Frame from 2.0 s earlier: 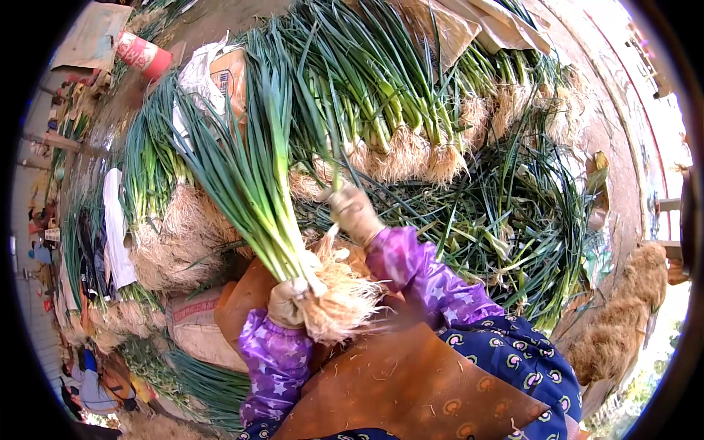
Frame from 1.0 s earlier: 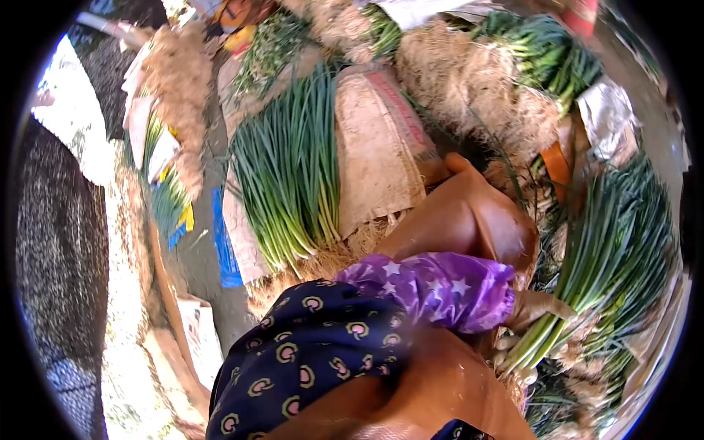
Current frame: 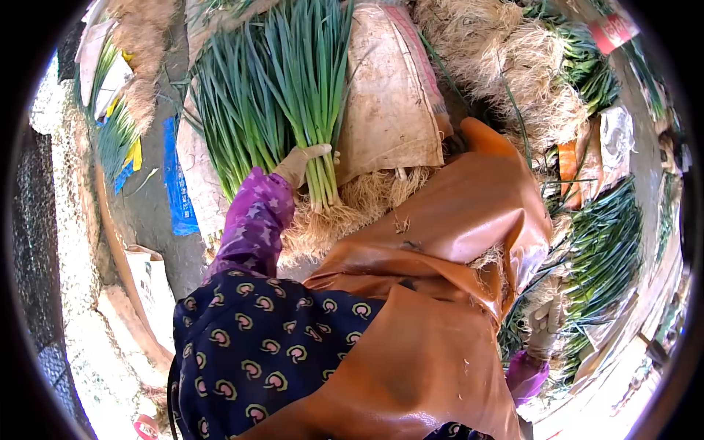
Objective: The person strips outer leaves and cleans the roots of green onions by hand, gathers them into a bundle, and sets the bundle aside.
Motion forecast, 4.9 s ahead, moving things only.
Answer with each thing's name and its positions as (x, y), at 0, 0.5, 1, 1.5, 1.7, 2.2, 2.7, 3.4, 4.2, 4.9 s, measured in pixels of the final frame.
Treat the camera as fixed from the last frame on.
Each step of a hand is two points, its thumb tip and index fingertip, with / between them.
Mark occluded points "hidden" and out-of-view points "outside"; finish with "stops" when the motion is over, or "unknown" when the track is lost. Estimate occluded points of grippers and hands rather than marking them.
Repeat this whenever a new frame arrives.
large bundle of green onions: (312, 121) (509, 148) stops
small bunch of green onions: hidden (593, 266) (599, 289) (590, 262) (590, 250) (586, 243) (579, 248) (586, 250) (582, 237) (615, 223)
left hand: (328, 148)/(331, 147) (315, 149)/(306, 124) (571, 206)/(576, 185) (567, 286)/(558, 294) (571, 250)/(562, 264) (575, 236)/(562, 260) (574, 248)/(557, 272) (574, 250)/(560, 265) (559, 273)/(559, 275) (584, 266)/(582, 264)
right hand: (562, 301)/(555, 297) (508, 334)/(515, 329) (580, 298)/(577, 296) (587, 269)/(582, 262) (583, 281)/(584, 272) (572, 317)/(565, 303) (581, 255)/(570, 249) (526, 327)/(533, 316) (564, 275)/(561, 270) (482, 309)/(483, 301)

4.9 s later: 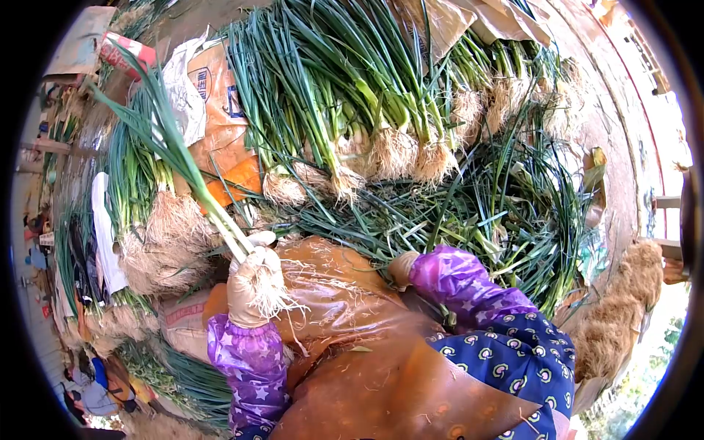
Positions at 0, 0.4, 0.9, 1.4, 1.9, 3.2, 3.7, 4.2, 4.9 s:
small bunch of green onions: (201, 189) (218, 203) (251, 215) (252, 215) (245, 217) (262, 222) (217, 204) (215, 189) (206, 173)
left hand: (256, 252)/(264, 235) (270, 254)/(274, 241) (293, 247)/(301, 242) (289, 248)/(297, 246) (283, 248)/(301, 242) (292, 265)/(302, 260) (229, 264)/(244, 254) (276, 242)/(279, 224) (270, 216)/(279, 193)
right hand: (391, 274)/(385, 267) (311, 181)/(323, 179) (305, 222)/(302, 226) (274, 210)/(275, 209) (428, 289)/(431, 282) (294, 250)/(280, 233) (412, 294)/(411, 281) (335, 124)/(338, 123) (312, 120)/(317, 128)

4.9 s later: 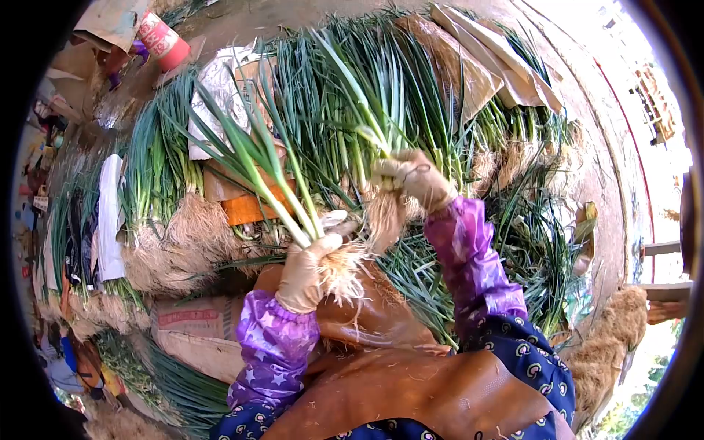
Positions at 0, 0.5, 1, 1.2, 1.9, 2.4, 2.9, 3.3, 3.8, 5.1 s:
small bunch of green onions: (275, 189) (307, 201) (309, 205) (306, 204) (326, 215) (329, 193) (282, 199) (324, 205) (315, 211) (322, 235)
left hand: (334, 240)/(342, 222) (339, 233)/(348, 231) (336, 254)/(337, 238) (339, 268)/(336, 261) (332, 281)/(350, 261) (355, 257)/(356, 249) (323, 272)/(327, 259) (359, 277)/(367, 273) (330, 267)/(340, 259) (322, 279)/(342, 266)
right hand: (376, 164)/(377, 171) (355, 245)/(359, 259) (384, 264)/(402, 193) (326, 238)/(341, 229) (359, 233)/(345, 233) (354, 231)/(351, 219) (415, 182)/(423, 174) (366, 246)/(365, 240) (353, 251)/(354, 253) (351, 232)/(337, 241)

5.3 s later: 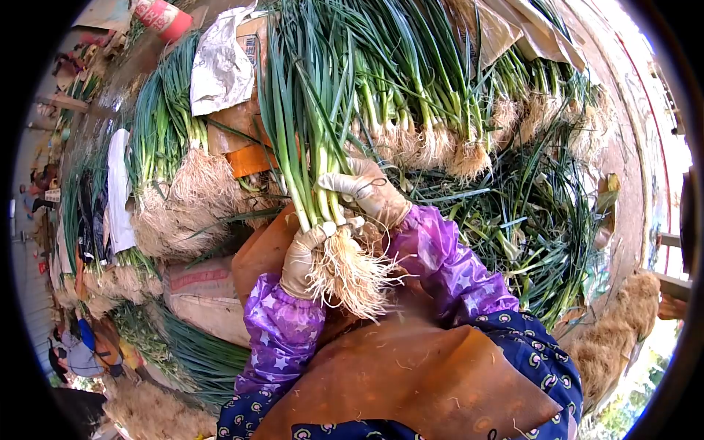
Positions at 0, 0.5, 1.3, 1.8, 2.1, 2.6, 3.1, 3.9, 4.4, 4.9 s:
small bunch of green onions: (311, 170) (299, 167) (287, 165) (307, 170) (303, 179) (321, 169) (325, 170) (325, 168) (329, 170) (332, 172)
left hand: (327, 226)/(343, 212) (309, 208)/(320, 198) (294, 203)/(308, 196) (328, 222)/(340, 199) (329, 239)/(340, 210) (339, 226)/(355, 205) (353, 221)/(352, 210) (317, 195)/(340, 196) (341, 208)/(351, 204) (351, 217)/(367, 210)
right hand: (323, 172)/(316, 171) (389, 155)/(392, 183) (336, 165)/(334, 188) (409, 228)/(404, 213) (361, 159)/(352, 162) (373, 205)/(364, 172) (362, 208)/(353, 197) (347, 225)/(350, 219) (358, 228)/(364, 228) (431, 250)/(424, 262)

